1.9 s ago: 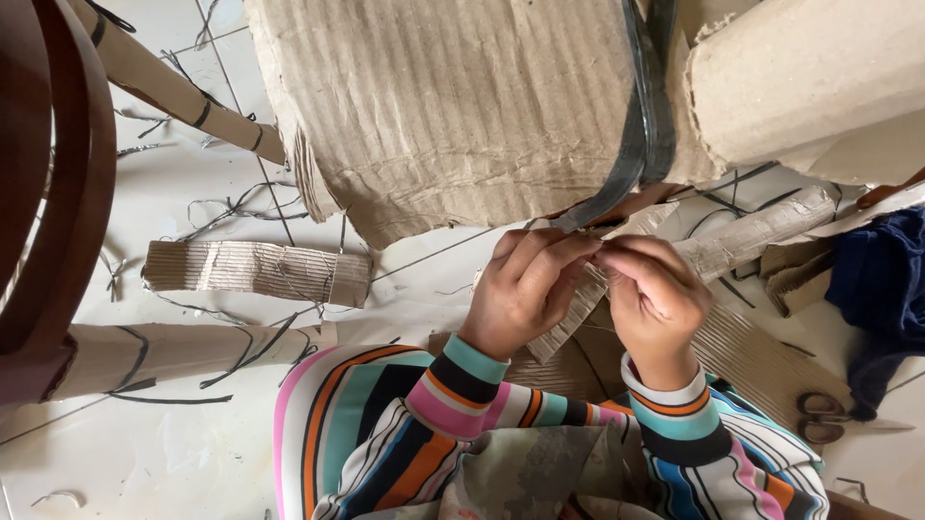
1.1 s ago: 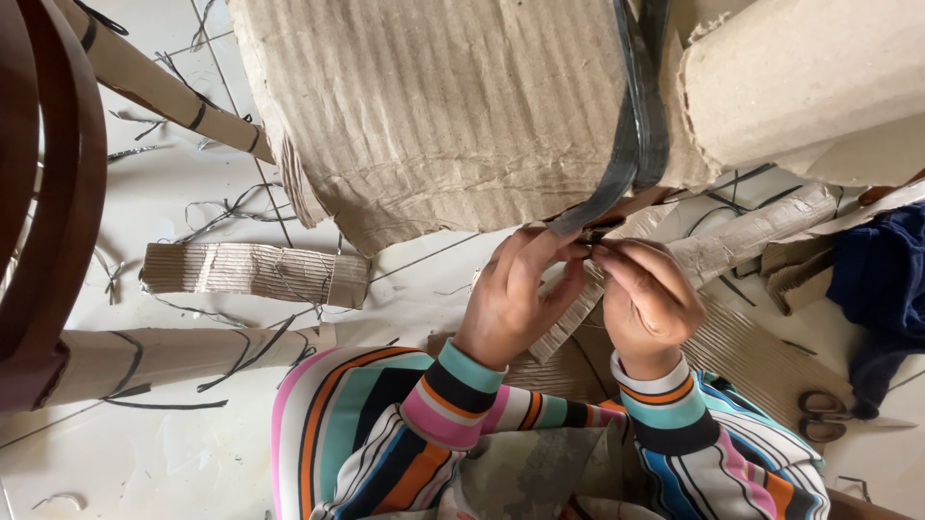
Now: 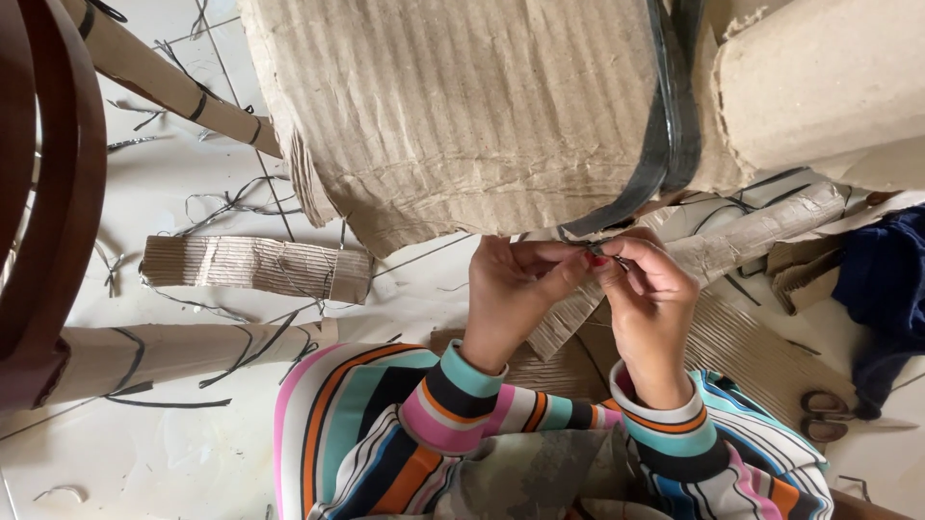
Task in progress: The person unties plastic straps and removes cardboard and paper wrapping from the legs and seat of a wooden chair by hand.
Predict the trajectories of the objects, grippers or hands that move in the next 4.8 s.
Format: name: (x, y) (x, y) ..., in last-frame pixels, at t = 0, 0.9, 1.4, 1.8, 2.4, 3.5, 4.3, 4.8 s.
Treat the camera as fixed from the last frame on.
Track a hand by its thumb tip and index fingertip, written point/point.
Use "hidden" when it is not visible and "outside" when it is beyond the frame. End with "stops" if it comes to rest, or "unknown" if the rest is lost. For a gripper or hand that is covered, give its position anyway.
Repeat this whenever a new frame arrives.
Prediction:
black plastic strap piece: hidden hidden hidden (605, 334) (621, 315) (594, 278) (520, 271) (552, 277)
left hand: (592, 261)/(579, 264) (565, 255)/(549, 266) (556, 405)/(542, 372) (551, 405)/(538, 371) (549, 373)/(540, 332) (501, 241)/(486, 257) (499, 311)/(497, 311) (528, 294)/(528, 289)
right hand: (594, 254)/(599, 250) (625, 231)/(648, 219) (615, 347)/(613, 335) (583, 359)/(599, 348) (608, 329)/(610, 327) (588, 246)/(595, 246) (577, 265)/(575, 264) (573, 273)/(567, 269)

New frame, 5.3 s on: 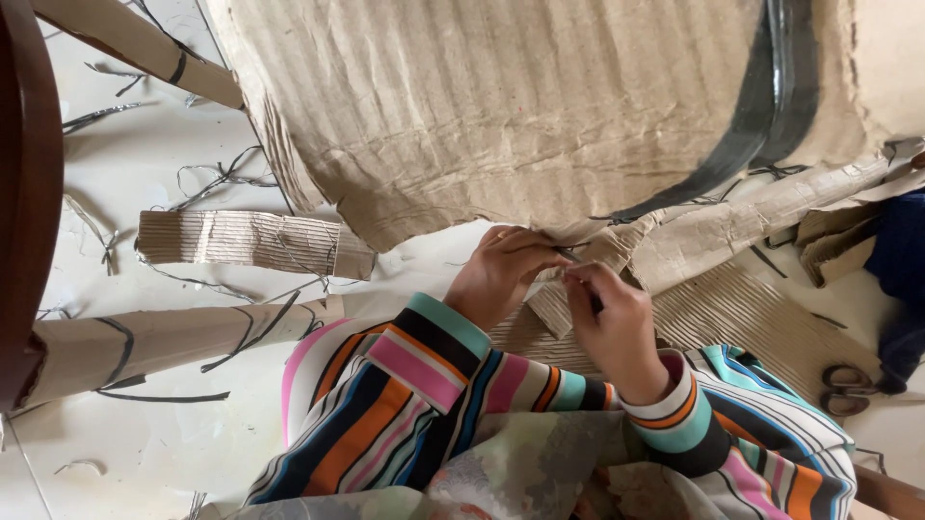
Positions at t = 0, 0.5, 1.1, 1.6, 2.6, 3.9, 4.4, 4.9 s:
black plastic strap piece: (567, 254) (567, 261) (556, 267) (551, 249) (559, 254) (584, 244) (577, 250) (574, 245)
left hand: (557, 262)/(562, 258) (555, 263)/(561, 268) (545, 260)/(559, 255) (541, 241)/(533, 230) (525, 269)/(543, 274) (571, 260)/(565, 258) (573, 256)/(581, 250) (570, 255)/(581, 249)
right hand: (571, 282)/(566, 278) (558, 285)/(552, 277) (570, 257)/(559, 266) (570, 262)/(551, 258) (594, 237)/(604, 242) (583, 254)/(586, 252) (582, 262)/(582, 257) (588, 253)/(585, 250)

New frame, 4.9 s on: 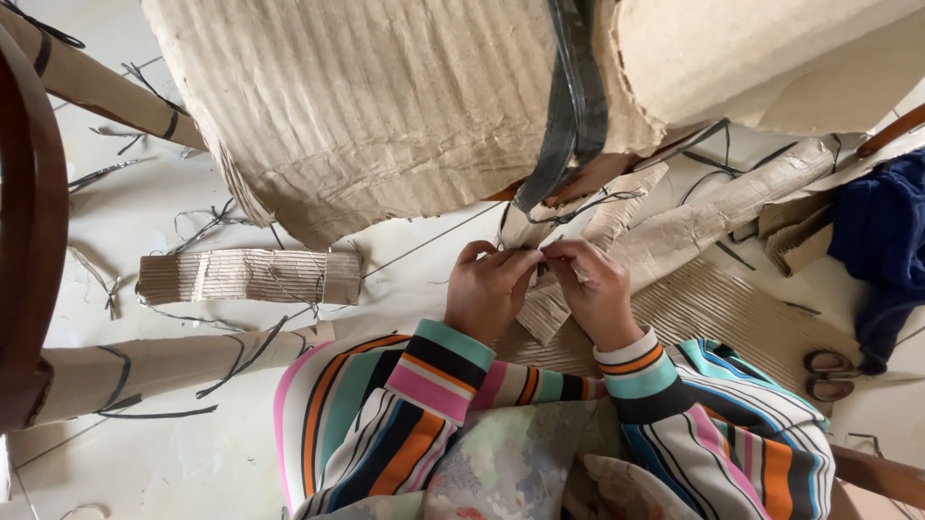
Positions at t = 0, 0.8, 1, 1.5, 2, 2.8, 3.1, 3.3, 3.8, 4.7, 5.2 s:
black plastic strap piece: hidden hidden hidden hidden hidden hidden (585, 336) (584, 325) (607, 320) (636, 233) (563, 234)
left hand: (533, 261)/(542, 255) (525, 278)/(532, 261) (524, 277)/(525, 262) (527, 263)/(513, 253) (520, 268)/(508, 274) (537, 345)/(521, 325) (558, 392)/(557, 373) (547, 379)/(556, 344) (520, 322)/(503, 309) (475, 223)/(463, 194) (475, 236)/(484, 233)
right hand: (550, 258)/(545, 255) (554, 265)/(538, 262) (538, 256)/(533, 261) (537, 263)/(535, 258) (544, 257)/(535, 255) (615, 282)/(606, 274) (601, 331)/(594, 330) (577, 350)/(573, 342) (597, 308)/(594, 292) (609, 228)/(601, 224) (568, 237)/(566, 227)

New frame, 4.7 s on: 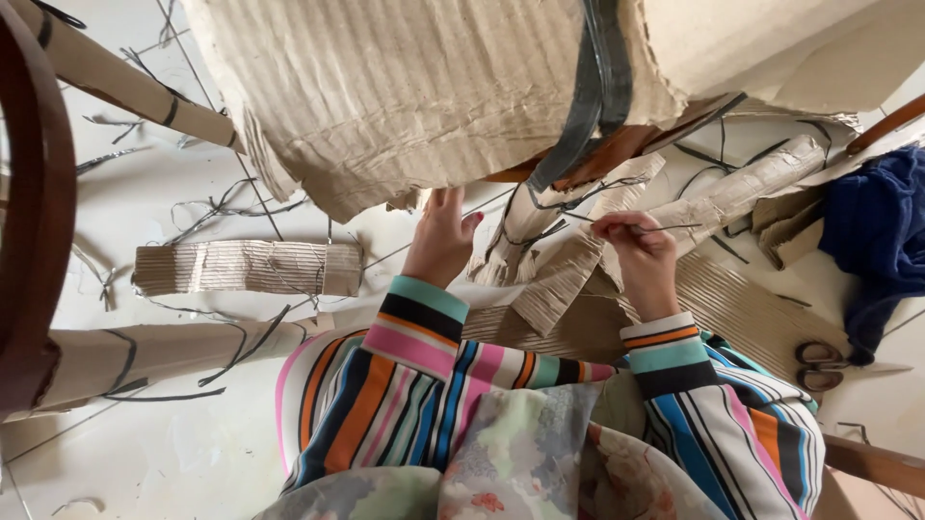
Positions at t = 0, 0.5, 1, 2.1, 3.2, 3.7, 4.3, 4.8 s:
black plastic strap piece: (636, 228) (563, 230) (511, 269) (518, 282) (499, 281) (511, 285) (513, 266) (520, 273)
left hand: (477, 218)/(465, 189) (476, 232)/(484, 229) (466, 295)/(467, 289) (507, 283)/(522, 289) (489, 273)/(485, 268) (497, 287)/(503, 291) (492, 287)/(504, 297) (529, 273)/(519, 275)
right hand: (609, 224)/(602, 219) (568, 233)/(566, 223) (538, 269)/(534, 266) (522, 289)/(522, 280) (510, 290)/(504, 292) (529, 283)/(522, 284) (537, 256)/(531, 257) (539, 259)/(530, 260)

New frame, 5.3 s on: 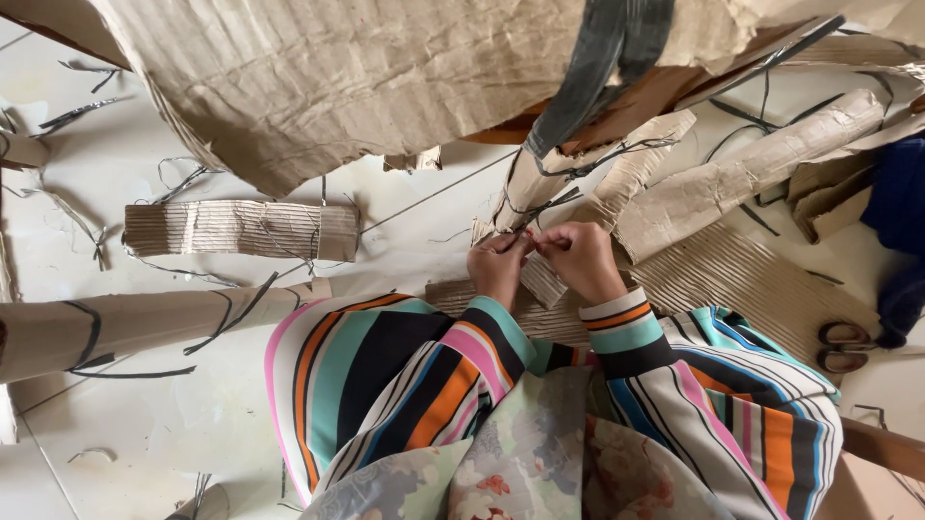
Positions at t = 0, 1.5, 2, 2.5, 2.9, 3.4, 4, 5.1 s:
left hand: (529, 234)/(524, 237) (526, 231)/(517, 237) (526, 235)/(515, 240) (527, 241)/(518, 244) (518, 241)/(518, 246) (520, 242)/(514, 247) (507, 239)/(507, 252) (496, 205)/(462, 218)
right hand: (542, 247)/(536, 237) (527, 238)/(521, 230) (527, 233)/(531, 224) (530, 233)/(536, 221) (530, 234)/(533, 222) (527, 235)/(527, 225) (541, 219)/(538, 215) (498, 210)/(489, 198)

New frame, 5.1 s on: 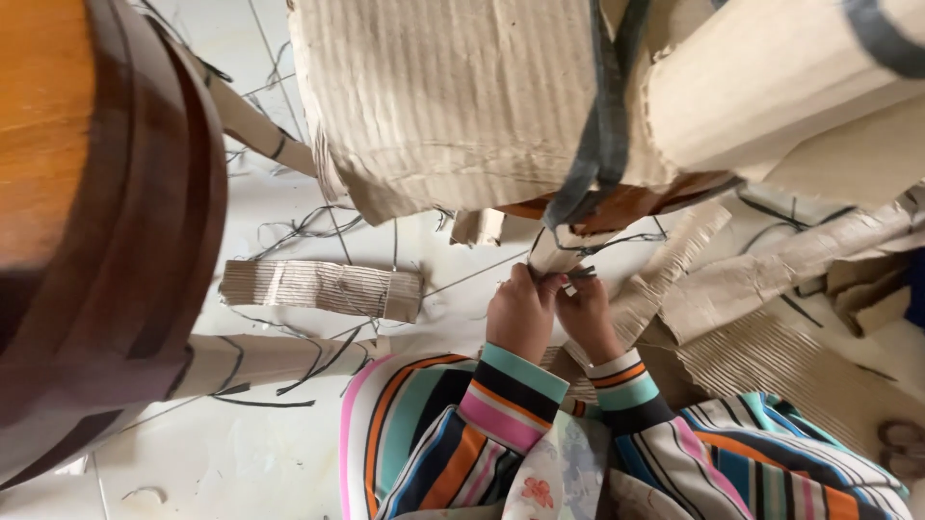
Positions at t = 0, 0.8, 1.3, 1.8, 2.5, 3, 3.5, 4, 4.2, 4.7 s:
wooden chair wrapped in cardboard: (607, 108) (607, 108) (607, 108) (607, 108) outside outside (482, 2) (491, 37) (538, 71) (602, 100)
short corrugated cardboard strip: hidden hidden hidden (602, 268) (592, 297) (670, 255) (660, 187) (693, 228) (676, 279) (673, 310)
left hand: (564, 279)/(530, 288) (495, 299)/(469, 315) (521, 315)/(491, 309) (519, 315)/(462, 289) (496, 234)/(424, 215) (636, 323)/(625, 259) (622, 253)/(637, 230) (620, 266)/(632, 244) (628, 318)/(646, 297) (666, 375)/(542, 333)
right hand: (557, 283)/(550, 273) (483, 272)/(480, 253) (506, 248)/(517, 225) (632, 268)/(663, 248) (640, 329)/(638, 276) (727, 239)/(712, 237) (647, 128)/(659, 111) (656, 178)/(676, 165) (652, 213)/(686, 200) (652, 273)/(695, 254)

